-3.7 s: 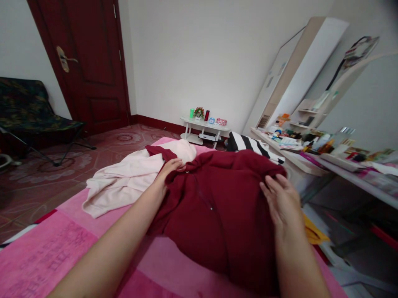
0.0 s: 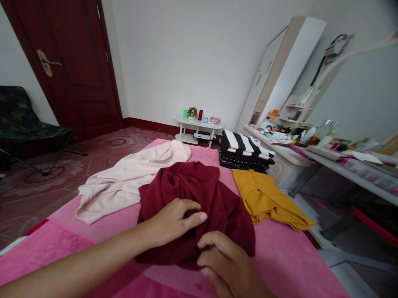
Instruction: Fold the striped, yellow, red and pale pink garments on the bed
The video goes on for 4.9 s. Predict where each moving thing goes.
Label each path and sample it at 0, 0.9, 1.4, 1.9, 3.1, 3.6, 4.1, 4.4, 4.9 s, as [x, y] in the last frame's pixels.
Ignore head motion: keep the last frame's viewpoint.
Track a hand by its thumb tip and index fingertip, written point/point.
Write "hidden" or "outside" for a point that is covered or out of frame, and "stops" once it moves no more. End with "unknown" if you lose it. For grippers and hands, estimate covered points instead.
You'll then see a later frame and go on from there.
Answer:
dark red zip-neck top: [199, 199] [169, 201] [171, 203] [203, 209] [259, 161] [215, 256] [216, 180] [213, 188] [216, 188]
left hand: [204, 217]/[200, 220] [137, 173]/[139, 169] [144, 164]/[144, 156] [236, 287]/[257, 281] [144, 138]/[146, 128] [111, 277]/[113, 272] [161, 136]/[159, 136] [178, 207]/[184, 202] [167, 214]/[178, 206]
right hand: [206, 269]/[199, 271] [225, 224]/[222, 202] [205, 239]/[200, 225] [248, 212]/[243, 197] unknown

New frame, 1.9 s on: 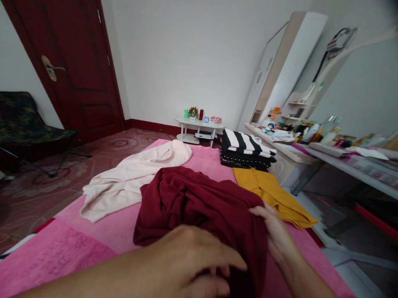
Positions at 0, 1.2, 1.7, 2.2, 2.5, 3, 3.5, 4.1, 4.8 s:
dark red zip-neck top: [202, 207] [256, 159] [215, 254] [216, 178] [213, 187] [216, 187] [211, 185] [207, 184] [206, 185]
left hand: [233, 282]/[254, 276] [142, 138]/[145, 128] [113, 273]/[116, 268] [161, 136]/[159, 137] [179, 206]/[185, 201] [168, 213]/[179, 205] [162, 200]/[174, 198] [131, 170]/[135, 168] [187, 211]/[189, 196]

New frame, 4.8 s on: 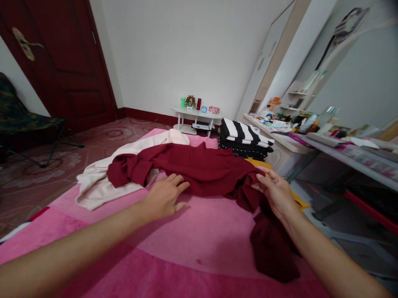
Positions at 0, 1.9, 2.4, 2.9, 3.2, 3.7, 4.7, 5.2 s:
dark red zip-neck top: [205, 172] [209, 177] [207, 187] [208, 200] [204, 198] [203, 198] [208, 198] [212, 198]
left hand: [186, 197]/[188, 184] [135, 178]/[136, 173] [120, 191]/[133, 191] [119, 219]/[128, 218] [180, 175]/[182, 176] [181, 155]/[181, 151] [204, 167]/[199, 160] [201, 165]/[192, 156]
right hand: [257, 174]/[257, 168] [301, 194]/[303, 192] [307, 233]/[294, 226] [300, 262]/[292, 259] [223, 182]/[220, 180] [228, 165]/[228, 161] [218, 168]/[219, 163] [240, 161]/[242, 160]

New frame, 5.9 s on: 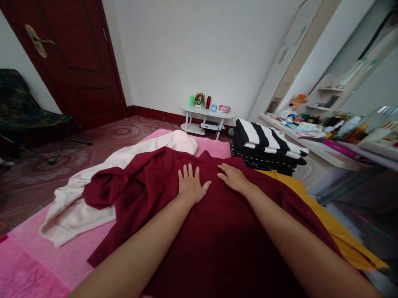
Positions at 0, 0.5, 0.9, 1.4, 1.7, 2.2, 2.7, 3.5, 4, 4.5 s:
dark red zip-neck top: [215, 223] [209, 230] [202, 238] [205, 232] [216, 238] [253, 239] [231, 244] [243, 240] [230, 228] [229, 225]
left hand: [210, 181]/[198, 167] [207, 183]/[203, 172] [162, 213]/[171, 210] [104, 190]/[106, 183] [113, 107]/[118, 97] [166, 231]/[171, 192] [161, 242]/[167, 228] outside/[191, 276] [199, 209]/[203, 190] [205, 212]/[207, 194]
right hand: [221, 173]/[220, 166] [211, 186]/[214, 176] [210, 198]/[214, 185] [212, 199]/[215, 187] [218, 201]/[211, 199] [206, 212]/[199, 212] [221, 180]/[223, 176] [242, 191]/[240, 187] [212, 169]/[216, 169] [221, 170]/[219, 166]

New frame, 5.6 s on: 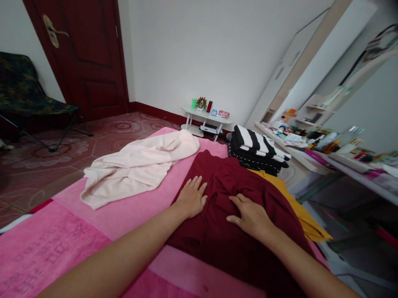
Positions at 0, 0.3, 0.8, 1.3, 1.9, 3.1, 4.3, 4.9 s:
dark red zip-neck top: [236, 215] [244, 222] [243, 220] [238, 219] [226, 213] [218, 213] [239, 214] [243, 214]
left hand: [206, 196]/[206, 184] [206, 197]/[207, 184] [205, 199]/[215, 193] [190, 175]/[195, 176] [201, 188]/[206, 182] [191, 181]/[199, 185] [190, 181]/[193, 172] [211, 164]/[204, 164]
right hand: [232, 212]/[230, 202] [288, 184]/[284, 184] [336, 200]/[331, 190] [237, 185]/[231, 183] [225, 171]/[222, 165] [206, 163]/[206, 161] [215, 237]/[213, 237] [217, 240]/[209, 239]

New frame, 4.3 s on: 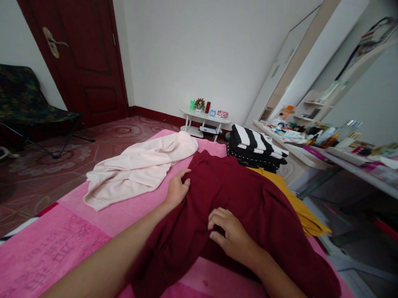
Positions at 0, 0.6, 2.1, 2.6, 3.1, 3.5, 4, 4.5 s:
dark red zip-neck top: [236, 211] [241, 211] [234, 220] [228, 217] [230, 221] [237, 223] [241, 211] [240, 213]
left hand: [189, 180]/[191, 172] [210, 164]/[203, 164] [210, 175]/[209, 167] [179, 200]/[192, 192] [147, 251]/[175, 252] [177, 282]/[182, 295] [191, 200]/[190, 185] [191, 202]/[198, 181]
right hand: [213, 234]/[212, 233] [215, 237]/[208, 236] [237, 198]/[236, 202] [234, 208]/[232, 204] [213, 261]/[198, 256] [216, 263]/[207, 266] [216, 210]/[218, 197] [221, 210]/[215, 203]

